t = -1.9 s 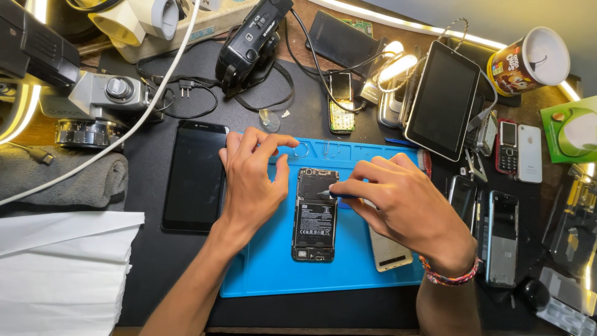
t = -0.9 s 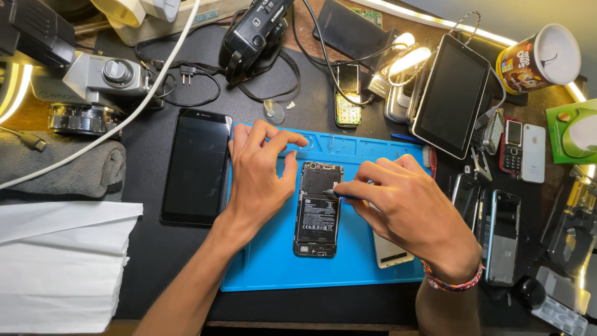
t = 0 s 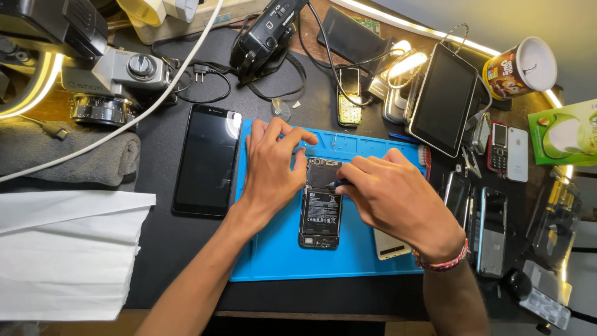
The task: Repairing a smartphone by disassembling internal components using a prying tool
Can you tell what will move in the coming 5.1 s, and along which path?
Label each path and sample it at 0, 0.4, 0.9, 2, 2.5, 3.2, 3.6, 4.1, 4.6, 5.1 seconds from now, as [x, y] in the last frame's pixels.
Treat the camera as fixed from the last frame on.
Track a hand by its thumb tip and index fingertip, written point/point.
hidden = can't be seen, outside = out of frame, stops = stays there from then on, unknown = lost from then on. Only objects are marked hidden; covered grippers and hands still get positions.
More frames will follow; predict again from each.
blue-handled precision screwdriver: [341, 182] [324, 176] [342, 184] [341, 181] [349, 177] [352, 184] [346, 188] hidden hidden hidden
left hand: [296, 151]/[312, 144] [308, 185]/[322, 167] [334, 196]/[331, 189] [344, 194]/[353, 154] [347, 195]/[356, 135] [344, 191]/[356, 140] [332, 193]/[355, 144] [314, 180]/[347, 139] [285, 161]/[317, 125] [285, 158]/[318, 130]
right hand: [340, 188]/[352, 186] [326, 173]/[342, 173] [345, 188]/[360, 183] [337, 183]/[356, 180] [344, 182]/[361, 177] [344, 183]/[367, 183] [341, 189]/[362, 187] [343, 180]/[349, 185] [349, 179]/[352, 186] [361, 195]/[345, 190]

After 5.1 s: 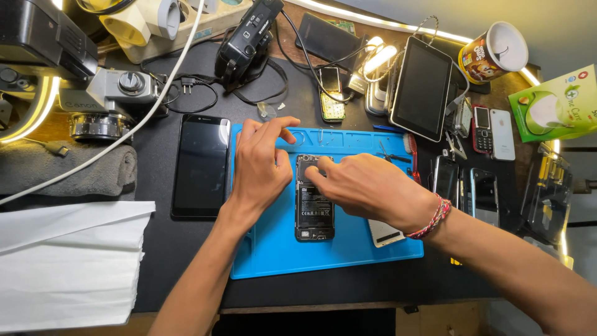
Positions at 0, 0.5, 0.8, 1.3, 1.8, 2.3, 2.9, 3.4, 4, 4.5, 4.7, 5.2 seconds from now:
blue-handled precision screwdriver: hidden hidden hidden hidden hidden [364, 154] [402, 142] [391, 144] [386, 148] [365, 158] stops
left hand: [271, 155]/[299, 125] [273, 156]/[300, 131] [271, 155]/[299, 131] [271, 154]/[299, 135] [274, 156]/[303, 138] [277, 159]/[303, 142] [282, 156]/[312, 141] [290, 157]/[320, 145] [303, 154]/[326, 144] [330, 154]/[333, 153] stops
right hand: [348, 183]/[333, 181] [346, 175]/[333, 178] [343, 177]/[332, 180] [334, 177]/[333, 179] [334, 181]/[330, 180] [355, 159]/[355, 145] [397, 146]/[397, 137] [384, 144]/[384, 137] [379, 149]/[379, 142] [360, 161]/[356, 151] stops

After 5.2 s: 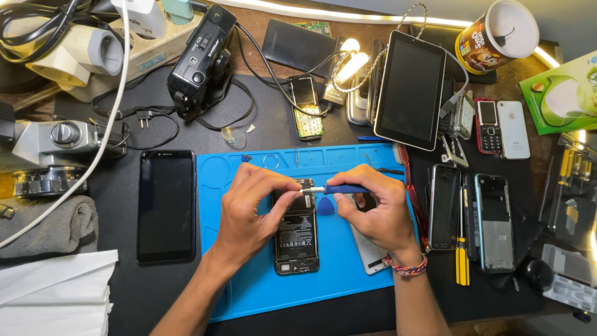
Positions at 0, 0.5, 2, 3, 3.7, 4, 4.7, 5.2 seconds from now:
blue-handled precision screwdriver: [339, 189] [339, 190] [332, 191] [323, 189] [306, 194] [315, 192] [338, 182] [334, 188]
left hand: [300, 189]/[300, 189] [298, 189]/[299, 189] [288, 195]/[288, 197] [254, 176]/[262, 168] [277, 203]/[266, 162] [273, 196]/[266, 159] [287, 196]/[271, 166] [293, 195]/[274, 168]
right hand: [336, 192]/[331, 184] [335, 191]/[330, 184] [329, 193]/[323, 184] [316, 193]/[310, 183] [301, 208]/[298, 194] [309, 205]/[306, 193] [334, 193]/[328, 183] [323, 199]/[323, 191]

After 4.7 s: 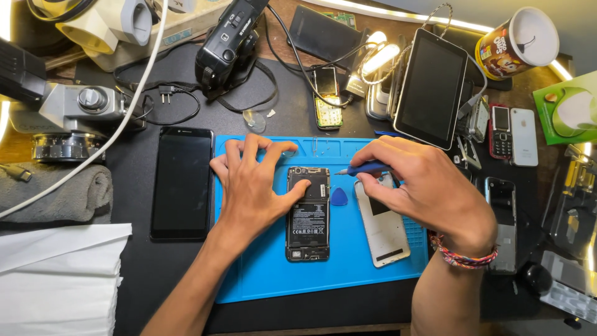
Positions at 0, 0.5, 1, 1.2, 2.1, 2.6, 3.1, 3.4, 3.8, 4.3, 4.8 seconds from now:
blue-handled precision screwdriver: [366, 169] [359, 176] [354, 176] [349, 169] [330, 172] [322, 171] [314, 170] [313, 168] [315, 174] stops
left hand: [307, 182]/[293, 151] [312, 182]/[295, 153] [308, 178]/[294, 151] [307, 181]/[295, 151] [305, 187]/[294, 152] [303, 190]/[296, 156] [314, 176]/[305, 175] [314, 178]/[313, 170] [317, 186]/[322, 133] [320, 185]/[324, 131] [320, 187]/[326, 135]
right hand: [361, 180]/[355, 170] [348, 186]/[346, 179] [345, 184]/[345, 177] [344, 177]/[339, 169] [325, 181]/[325, 170] [312, 174]/[335, 167] [329, 174]/[321, 167] [307, 175]/[326, 164] [319, 172]/[333, 168] [319, 170]/[332, 171] [319, 172]/[331, 173]

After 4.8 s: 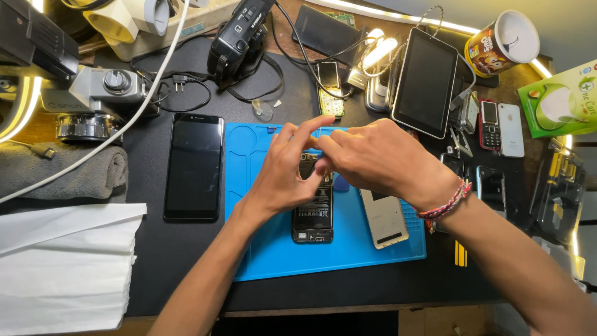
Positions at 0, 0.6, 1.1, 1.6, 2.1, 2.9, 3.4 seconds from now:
left hand: [325, 168]/[332, 116] [328, 159]/[320, 108] [280, 147]/[304, 106] [261, 142]/[288, 112] [267, 148]/[295, 122] [307, 174]/[304, 122] [308, 164]/[308, 125]
right hand: [325, 150]/[336, 151] [325, 147]/[342, 150] [317, 149]/[335, 148] [315, 155]/[331, 148] [330, 150]/[329, 156] [345, 156]/[340, 161] [330, 157]/[326, 161]

